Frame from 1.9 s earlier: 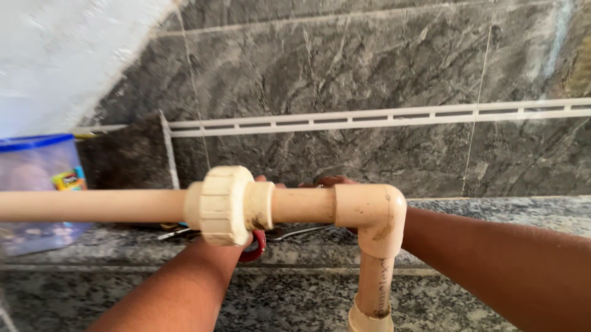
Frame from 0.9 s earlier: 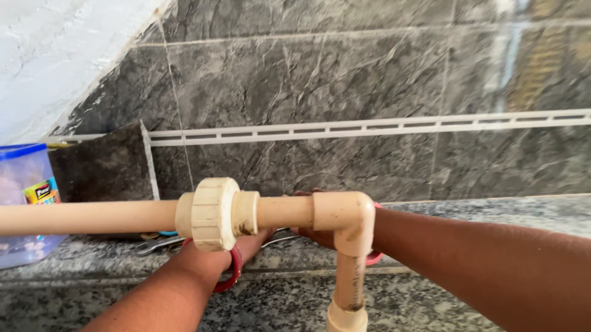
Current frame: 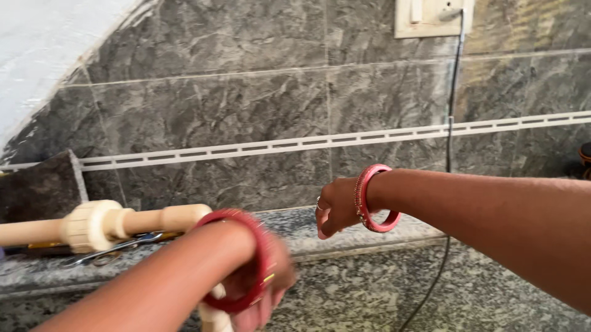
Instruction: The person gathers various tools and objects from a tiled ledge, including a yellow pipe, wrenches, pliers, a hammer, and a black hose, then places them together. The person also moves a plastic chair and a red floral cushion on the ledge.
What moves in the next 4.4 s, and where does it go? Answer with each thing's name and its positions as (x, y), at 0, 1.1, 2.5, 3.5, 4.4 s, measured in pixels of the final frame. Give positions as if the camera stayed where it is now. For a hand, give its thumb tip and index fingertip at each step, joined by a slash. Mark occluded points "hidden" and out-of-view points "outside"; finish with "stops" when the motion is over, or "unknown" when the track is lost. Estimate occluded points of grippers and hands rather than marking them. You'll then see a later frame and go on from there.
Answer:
yellow plastic cricket bat: hidden outside outside outside (447, 159)
black power cord: (449, 161) (449, 161) (449, 161) (443, 107) (487, 112)
left hand: (243, 270)/(236, 258) outside/(384, 317) (543, 149)/(539, 131) (428, 124)/(430, 131) (330, 243)/(325, 160)
right hand: (325, 235)/(328, 233) outside/(427, 324) (582, 173)/(484, 124) outside/(585, 72) (421, 197)/(372, 160)

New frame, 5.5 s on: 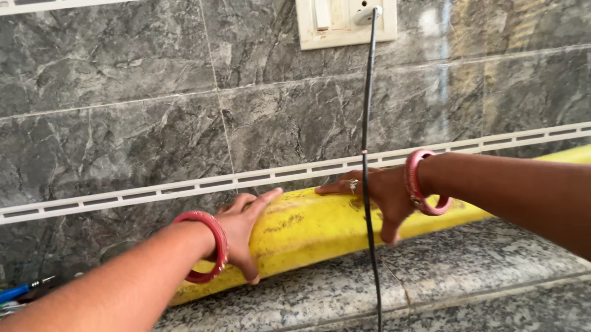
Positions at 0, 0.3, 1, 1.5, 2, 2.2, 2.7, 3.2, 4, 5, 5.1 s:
yellow plastic cricket bat: (374, 212) (362, 213) (360, 211) (210, 282) stops
left hand: (252, 285)/(279, 190) (257, 278)/(285, 191) (296, 245)/(305, 181) (382, 207)/(380, 210) (491, 239)/(469, 243) (504, 277)/(472, 262) outside outside outside outside outside
right hand: (391, 245)/(315, 193) (387, 239)/(327, 187) (397, 223)/(376, 168) (459, 216)/(443, 181) (506, 260)/(500, 235) (526, 280)/(518, 249) outside outside outside outside outside

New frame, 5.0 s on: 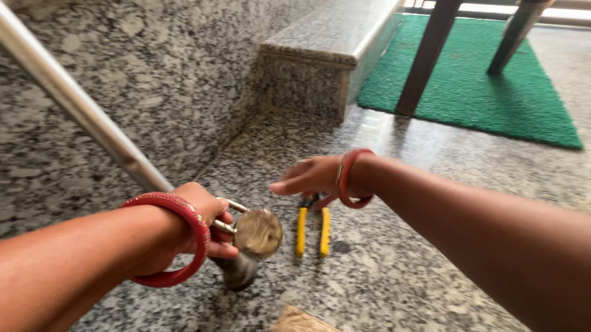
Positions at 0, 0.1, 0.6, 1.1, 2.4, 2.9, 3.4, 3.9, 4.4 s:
round metal padlock: (256, 232) (245, 237) (233, 209) hidden hidden hidden hidden hidden hidden
yellow-handled pliers: (313, 219) (313, 219) (347, 197) hidden hidden hidden hidden hidden hidden
left hand: (224, 211)/(228, 225) (219, 213)/(223, 225) (217, 185)/(221, 200) (115, 60)/(100, 114) unknown
right hand: (277, 188)/(284, 185) (299, 215)/(305, 193) (334, 219)/(338, 202) (379, 131)/(340, 133) unknown

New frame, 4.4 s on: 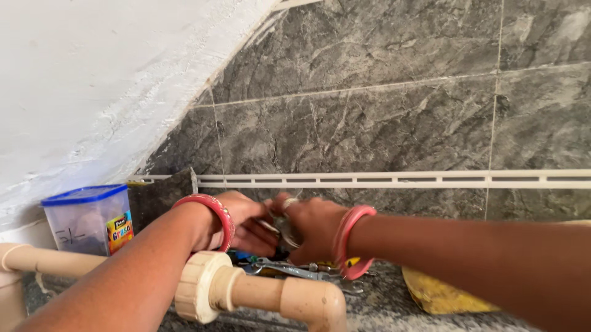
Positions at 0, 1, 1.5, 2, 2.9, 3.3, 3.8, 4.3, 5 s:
yellow plastic cricket bat: (448, 293) (448, 293) (448, 293) (448, 293) outside outside outside outside outside
round metal padlock: (286, 232) (366, 277) (368, 274) (368, 286) (354, 270) hidden hidden hidden hidden
left hand: (271, 204)/(278, 227) (283, 233)/(278, 234) (281, 210)/(281, 217) (393, 220)/(369, 213) (358, 291)/(320, 255) outside outside outside outside
right hand: (294, 262)/(289, 219) (388, 308)/(365, 269) (378, 297)/(361, 261) (426, 267)/(402, 240) (492, 324)/(434, 249) outside unknown

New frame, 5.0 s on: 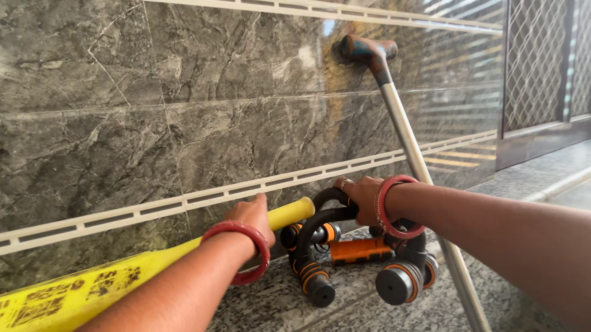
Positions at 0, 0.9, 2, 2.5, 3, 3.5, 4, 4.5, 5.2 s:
yellow plastic cricket bat: (102, 290) (66, 308) (98, 280) stops
black and orange push-up bars: (358, 235) (364, 234) outside outside outside outside outside outside outside
black and orange foam grip: (360, 250) (392, 239) outside outside outside outside outside outside outside
left hand: (264, 237)/(257, 206) (234, 275)/(226, 268) outside outside outside outside outside outside outside
right hand: (363, 219)/(337, 186) (359, 227)/(330, 191) outside outside outside outside outside outside outside

